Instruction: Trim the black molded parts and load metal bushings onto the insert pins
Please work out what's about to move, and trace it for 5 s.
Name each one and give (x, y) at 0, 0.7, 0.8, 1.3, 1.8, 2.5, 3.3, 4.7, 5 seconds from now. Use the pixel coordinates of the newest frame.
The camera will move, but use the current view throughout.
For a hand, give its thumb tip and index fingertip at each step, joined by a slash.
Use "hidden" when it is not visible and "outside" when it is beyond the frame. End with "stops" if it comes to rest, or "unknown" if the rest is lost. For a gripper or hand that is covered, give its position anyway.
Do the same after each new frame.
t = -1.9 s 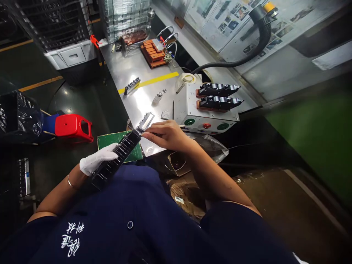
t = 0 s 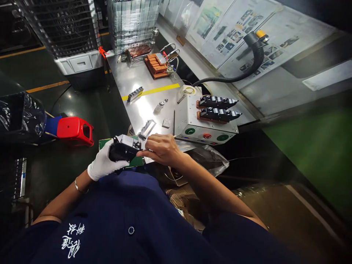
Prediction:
black molded plastic part: (124, 150) (120, 147) (120, 148) (119, 150) (120, 153) (125, 162) (123, 159) (113, 136) (114, 136)
slim metal trimming knife: (143, 150) (143, 145) (142, 146) (141, 146) (142, 148) (140, 148) hidden (131, 138) (131, 147)
left hand: (127, 161)/(119, 138) (121, 155)/(113, 140) (121, 155)/(113, 141) (121, 157)/(112, 143) (121, 160)/(115, 146) (119, 167)/(121, 152) (119, 161)/(129, 147) (114, 134)/(116, 130) (112, 132)/(118, 128)
right hand: (136, 154)/(151, 152) (145, 144)/(150, 153) (144, 145)/(151, 154) (142, 146)/(150, 153) (143, 148)/(151, 154) (142, 148)/(154, 156) (137, 172)/(148, 158) (131, 141)/(134, 149) (131, 148)/(133, 156)

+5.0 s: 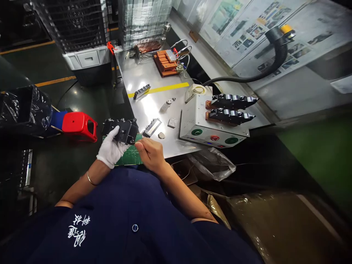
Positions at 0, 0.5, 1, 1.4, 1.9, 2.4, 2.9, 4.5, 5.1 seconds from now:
black molded plastic part: (119, 131) (119, 131) (119, 130) (123, 134) (124, 136) (123, 136) (124, 135) (124, 157) (124, 161)
slim metal trimming knife: (136, 143) (138, 141) (145, 132) (144, 128) (144, 132) (147, 153) (147, 148) (129, 161) (130, 158)
left hand: (118, 127)/(124, 123) (118, 126)/(123, 121) (119, 127)/(121, 121) (122, 129)/(125, 124) (122, 132)/(126, 125) (127, 145)/(129, 131) (129, 139)/(129, 128) (124, 154)/(125, 156) (122, 159)/(126, 165)
right hand: (137, 143)/(138, 152) (139, 141)/(140, 150) (150, 133)/(140, 137) (144, 131)/(141, 128) (148, 135)/(143, 134) (147, 164)/(149, 159) (143, 156)/(152, 156) (128, 161)/(129, 163) (136, 162)/(132, 150)

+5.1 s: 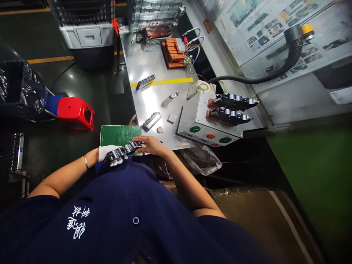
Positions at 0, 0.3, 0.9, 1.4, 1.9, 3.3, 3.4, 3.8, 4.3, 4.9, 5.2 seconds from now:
black molded plastic part: (123, 151) (126, 125) (120, 125) (126, 124) (124, 124) (128, 123) (128, 123) (129, 123) (132, 129) (132, 128) (124, 123)
slim metal trimming knife: (129, 148) (131, 146) (137, 137) (140, 133) (146, 136) (147, 133) (148, 132) (149, 125) (152, 122) (158, 146) (153, 119)
left hand: (122, 150)/(125, 156) (115, 124)/(126, 128) (131, 131)/(128, 127) (128, 119)/(132, 120) (123, 116)/(129, 117) (131, 122)/(133, 119) (130, 122)/(134, 119) (130, 120)/(136, 118) (128, 122)/(132, 118) (127, 125)/(133, 119) (122, 123)/(127, 111)
right hand: (136, 153)/(132, 141) (133, 144)/(135, 136) (137, 139)/(139, 143) (146, 134)/(144, 135) (147, 137)/(145, 136) (143, 138)/(151, 139) (143, 138)/(150, 138) (145, 131)/(151, 136) (152, 125)/(154, 129) (159, 143)/(164, 151) (159, 120)/(150, 128)

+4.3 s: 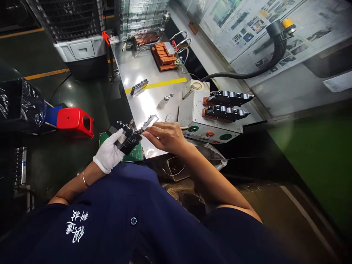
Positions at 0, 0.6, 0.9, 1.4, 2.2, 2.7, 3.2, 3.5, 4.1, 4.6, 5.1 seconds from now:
black molded plastic part: (125, 138) (125, 136) (118, 132) (119, 134) (118, 135) (119, 136) (120, 136) (119, 136) (110, 133) stops
slim metal trimming knife: (144, 130) (152, 153) (143, 127) (142, 133) (142, 133) (145, 131) (145, 135) (145, 133) (140, 135) (139, 140) (142, 135)
left hand: (121, 131)/(124, 127) (121, 134)/(125, 128) (116, 133)/(119, 120) (117, 134)/(117, 121) (116, 135)/(118, 123) (115, 134)/(118, 122) (118, 134)/(121, 123) (119, 134)/(121, 123) (117, 134)/(114, 123) (122, 138)/(113, 120) (125, 139)/(115, 123)
right hand: (143, 133)/(147, 136) (152, 151)/(159, 157) (149, 128)/(142, 136) (144, 135)/(136, 136) (142, 135)/(135, 134) (148, 135)/(142, 133) (146, 137)/(140, 136) (146, 136)/(140, 134) (144, 136)/(138, 138) (141, 142)/(136, 145) (143, 136)/(139, 137)

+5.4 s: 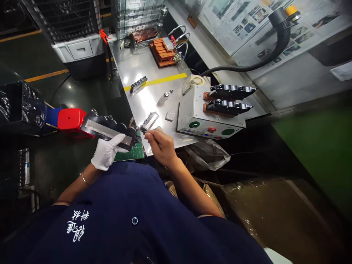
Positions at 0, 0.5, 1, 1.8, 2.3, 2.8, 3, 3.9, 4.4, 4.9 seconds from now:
black molded plastic part: (109, 132) (108, 132) (110, 132) (125, 137) (127, 141) (123, 145) (121, 156) (127, 157) stops
slim metal trimming knife: (144, 133) (141, 136) (139, 140) (171, 133) (155, 136) (139, 139) (139, 141) (137, 149) (139, 152) (142, 151)
left hand: (126, 135)/(121, 129) (127, 136)/(123, 131) (128, 135)/(124, 134) (130, 138)/(131, 136) (128, 138)/(133, 137) (122, 132)/(125, 137) (128, 137)/(129, 143) (127, 142)/(128, 147) (130, 144)/(130, 150) (130, 143)/(128, 148)
right hand: (147, 133)/(143, 136) (142, 137)/(143, 145) (140, 140)/(149, 150) (137, 158)/(149, 149) (139, 157)/(138, 147) (134, 141)/(133, 135) (139, 140)/(134, 138) (140, 145)/(147, 156) (140, 151)/(155, 159) (144, 150)/(156, 160)

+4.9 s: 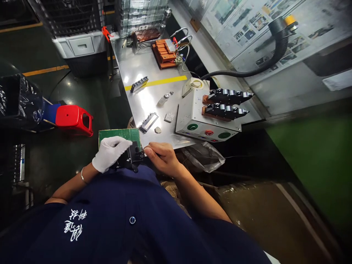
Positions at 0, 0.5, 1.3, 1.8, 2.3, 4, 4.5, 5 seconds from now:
black molded plastic part: (128, 158) (131, 166) (131, 152) (127, 147) (126, 146) (138, 144) (165, 137) (154, 93)
slim metal trimming knife: (143, 150) (147, 158) (145, 148) (146, 147) (143, 135) (151, 147) (175, 150) (176, 141)
left hand: (130, 141)/(129, 147) (135, 149)/(133, 156) (131, 137)/(128, 145) (130, 126)/(126, 138) (130, 122)/(129, 132) (140, 125)/(135, 134) (175, 134)/(167, 135) (152, 95)/(150, 91)
right hand: (145, 149)/(156, 159) (149, 162)/(157, 171) (139, 158)/(147, 153) (147, 144)/(148, 152) (145, 136)/(144, 139) (145, 155)/(157, 158) (173, 136)/(167, 144) (183, 129)/(175, 135)

